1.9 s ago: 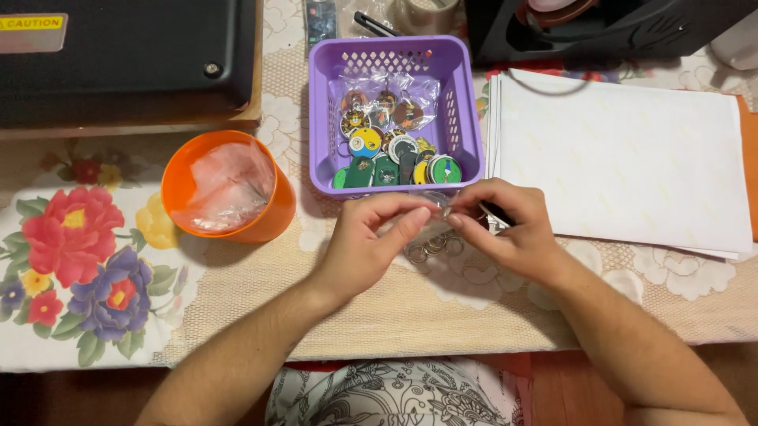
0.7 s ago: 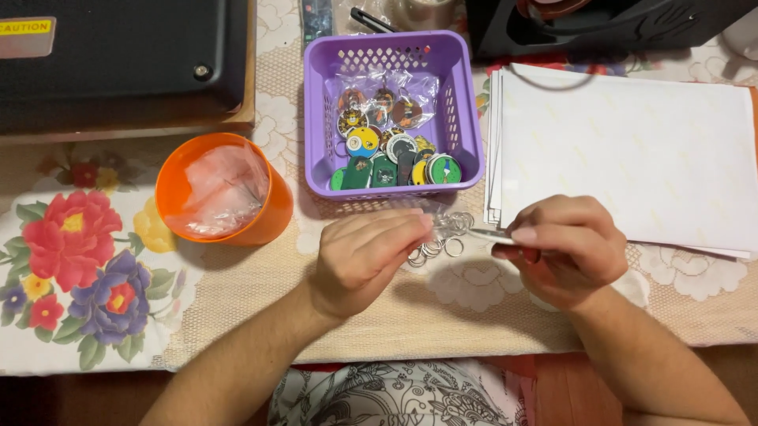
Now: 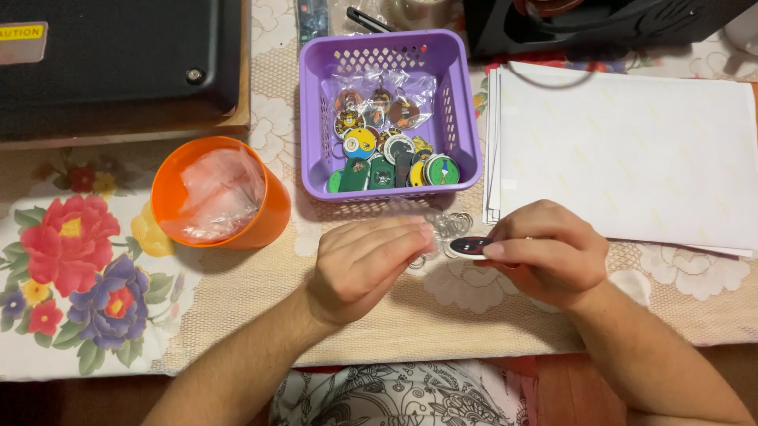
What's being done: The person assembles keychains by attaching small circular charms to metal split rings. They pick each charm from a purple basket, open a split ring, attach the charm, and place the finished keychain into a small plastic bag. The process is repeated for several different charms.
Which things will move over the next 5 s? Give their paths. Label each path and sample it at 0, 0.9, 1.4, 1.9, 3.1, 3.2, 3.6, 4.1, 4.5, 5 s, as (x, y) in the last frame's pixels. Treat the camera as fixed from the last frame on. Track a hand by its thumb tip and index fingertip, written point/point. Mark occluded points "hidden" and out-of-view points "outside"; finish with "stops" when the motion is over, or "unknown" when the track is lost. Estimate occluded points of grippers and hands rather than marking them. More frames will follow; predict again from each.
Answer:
dark red round charm keychain: (471, 247) (438, 250) (421, 264) (405, 278) (452, 133) (426, 107) (404, 110) stops
small clear plastic bag: (425, 232) (433, 245) (429, 242) (422, 268) (459, 117) (432, 95) (407, 92) stops
left hand: (426, 247)/(434, 239) (434, 232)/(443, 222) (425, 226)/(435, 215) (438, 243)/(446, 226) (440, 250)/(445, 243) (441, 255)/(442, 251) (414, 218)/(420, 208) (402, 196)/(401, 178) (402, 199)/(399, 189) (176, 184)/(161, 179)
right hand: (476, 248)/(487, 249) (447, 262)/(445, 231) (448, 268)/(443, 237) (435, 310)/(432, 267) (475, 90)/(485, 82) (443, 58)/(452, 51) (418, 53)/(423, 28) (524, 151)/(522, 145) (475, 181)/(475, 166) (486, 161)/(483, 150)

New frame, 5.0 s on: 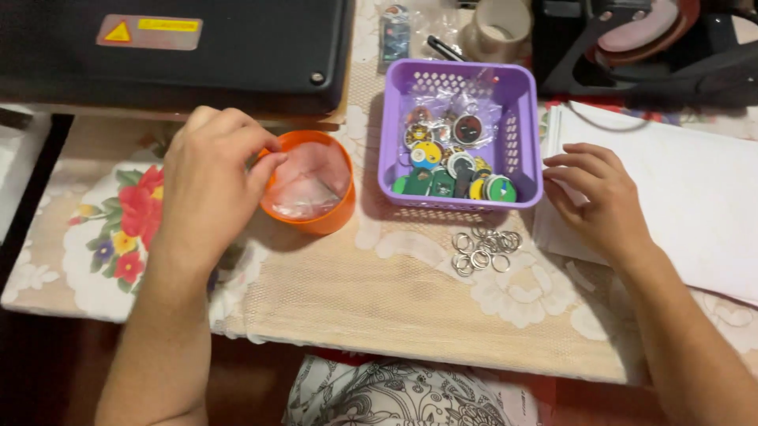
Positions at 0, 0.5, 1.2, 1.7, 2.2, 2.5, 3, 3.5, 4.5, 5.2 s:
green round charm: (501, 191) (501, 191) (501, 191) (501, 191) (501, 191) (501, 191) (501, 191) (501, 191) (506, 173) (472, 241)
small clear plastic bag: hidden hidden (437, 181) (508, 200) (511, 201) (508, 198) (513, 202) (473, 285) hidden hidden
small clear plastic bag: hidden hidden (462, 168) (534, 187) (549, 186) (595, 152) (575, 169) stops
left hand: (283, 159)/(274, 152) (301, 158)/(292, 151) (412, 156)/(404, 158) (490, 174)/(486, 188) (485, 187)/(484, 189) (482, 188)/(484, 186) (492, 200)/(486, 194) (483, 279)/(491, 269) (483, 245)/(483, 230) (480, 247)/(478, 227)
right hand: (545, 185)/(545, 174) (567, 163)/(560, 162) (485, 263)/(518, 141) (545, 194)/(544, 196) (574, 182)/(567, 181) (647, 143)/(641, 145) (594, 164)/(631, 142) (545, 189)/(541, 181) (514, 180)/(525, 166) (510, 264)/(511, 255)

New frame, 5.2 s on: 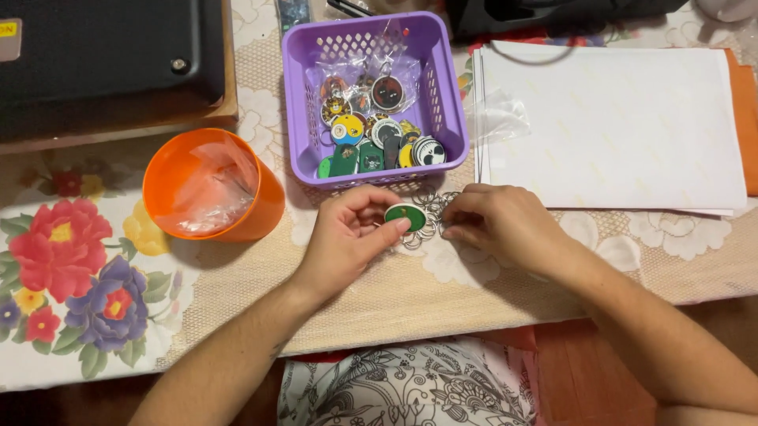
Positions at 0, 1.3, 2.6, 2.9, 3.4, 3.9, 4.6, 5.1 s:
green round charm: (405, 218) (384, 213) (394, 222) (399, 224) (400, 227) (397, 238) (407, 232) (409, 230)
metal split ring: (442, 225) (406, 204) (411, 210) (415, 215) (416, 217) (411, 224) (416, 220) (420, 216)
left hand: (409, 224)/(405, 203) (395, 210)/(401, 198) (407, 227)/(408, 232) (403, 221)/(411, 220) (406, 226)/(409, 227) (410, 241)/(399, 240) (414, 234)/(409, 227) (404, 228)/(417, 225)
right hand: (450, 233)/(450, 222) (412, 198)/(409, 191) (419, 210)/(415, 202) (419, 212)/(416, 203) (422, 217)/(417, 213) (421, 222)/(412, 221) (425, 210)/(414, 212) (418, 213)/(422, 222)

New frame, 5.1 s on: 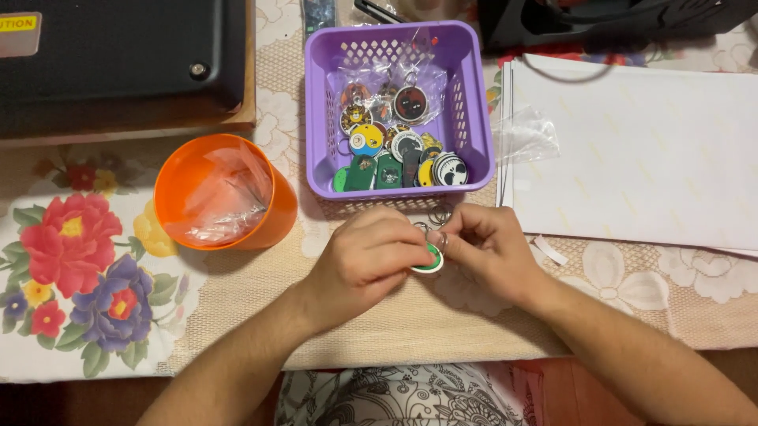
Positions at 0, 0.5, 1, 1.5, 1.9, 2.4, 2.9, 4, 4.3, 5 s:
green round charm: (426, 258) (421, 254) (408, 236) (459, 231) (475, 237) (472, 240) (489, 240) (432, 260) (426, 263) (434, 230)
small clear plastic bag: hidden hidden hidden (394, 265) (401, 257) (412, 245) (422, 230) (435, 270) (427, 259) (434, 220)
metal split ring: (437, 240) (436, 241) (429, 239) (475, 206) (465, 219) (454, 235) hidden hidden (432, 245) hidden
left hand: (422, 257)/(435, 256) (430, 257)/(434, 255) (422, 248)/(420, 232) (396, 253)/(385, 220) (392, 249)/(376, 249) (426, 233)/(431, 210) (409, 228)/(413, 221) (429, 269)/(439, 253) (420, 245)/(437, 228) (405, 229)/(410, 197)
right hand: (435, 238)/(438, 247) (435, 238)/(438, 243) (428, 235)/(430, 240) (476, 205)/(466, 221) (441, 233)/(454, 222) (423, 244)/(422, 242) (473, 213)/(466, 220) (443, 261)/(444, 256) (440, 252)/(434, 245) (450, 216)/(457, 210)

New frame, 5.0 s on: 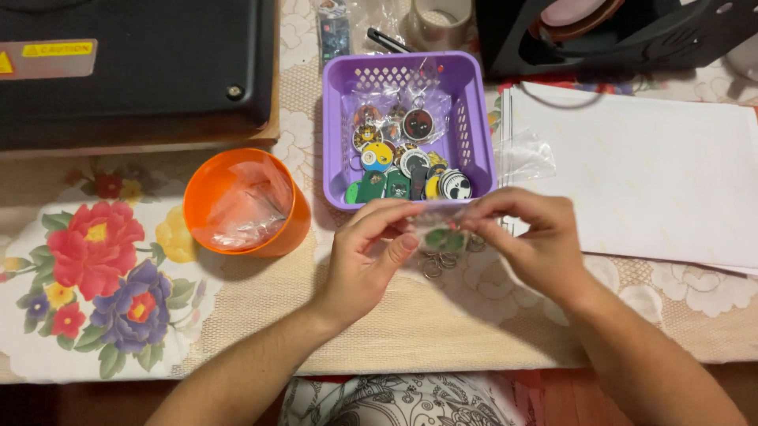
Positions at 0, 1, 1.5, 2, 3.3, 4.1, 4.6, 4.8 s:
green round charm: (443, 239) (438, 124) stops
small clear plastic bag: (443, 230) (436, 105) stops
metal tweezers: hidden hidden hidden hidden (258, 161) (537, 104) (618, 102) (650, 128)
left hand: (419, 236)/(422, 207) (399, 224)/(407, 217) (421, 264)/(434, 259) (430, 268)/(424, 261) (426, 265)/(416, 265) (428, 256)/(426, 258) (428, 263)/(430, 260) (439, 269)/(446, 261)
right hand: (459, 226)/(465, 220) (477, 84)/(491, 76) (542, 131)/(543, 137) (247, 237)/(250, 226) (273, 171)/(273, 167) (531, 121)/(547, 112) (628, 107)/(646, 85) (451, 142)/(455, 120)

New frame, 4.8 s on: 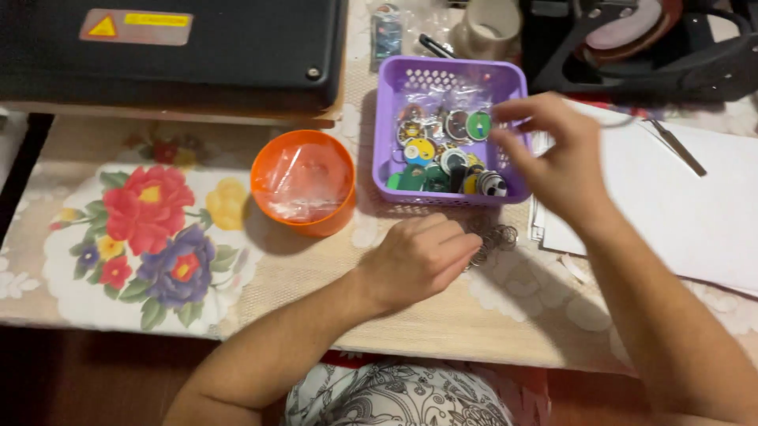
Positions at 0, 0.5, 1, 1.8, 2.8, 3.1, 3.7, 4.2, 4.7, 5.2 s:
small clear plastic bag: hidden (272, 191) (272, 176) (562, 161) (566, 149) stops
black and white skull charm: (493, 185) (493, 185) (493, 185) (493, 185) (493, 185) (493, 185) (485, 177) (459, 179) (454, 213) (457, 216)
metal split ring: hidden hidden hidden hidden (502, 229) (524, 229) (575, 147) (509, 177) (471, 206) (470, 215)
left hand: (470, 249)/(476, 243) (456, 251)/(446, 257) (457, 247)/(455, 248) (437, 206)/(436, 188) (443, 192)/(449, 189) (483, 178)/(488, 163) (486, 184)/(485, 165) (463, 179)/(462, 151) (462, 211)/(468, 202) (470, 216)/(476, 210)
right hand: (488, 132)/(494, 111) (324, 195)/(288, 180) (311, 164)/(305, 158) (575, 142)/(576, 135) (507, 245)/(506, 234) (527, 232)/(518, 228) (574, 150)/(575, 138) (516, 174)/(512, 162) (478, 203)/(474, 195) (475, 211)/(470, 203)

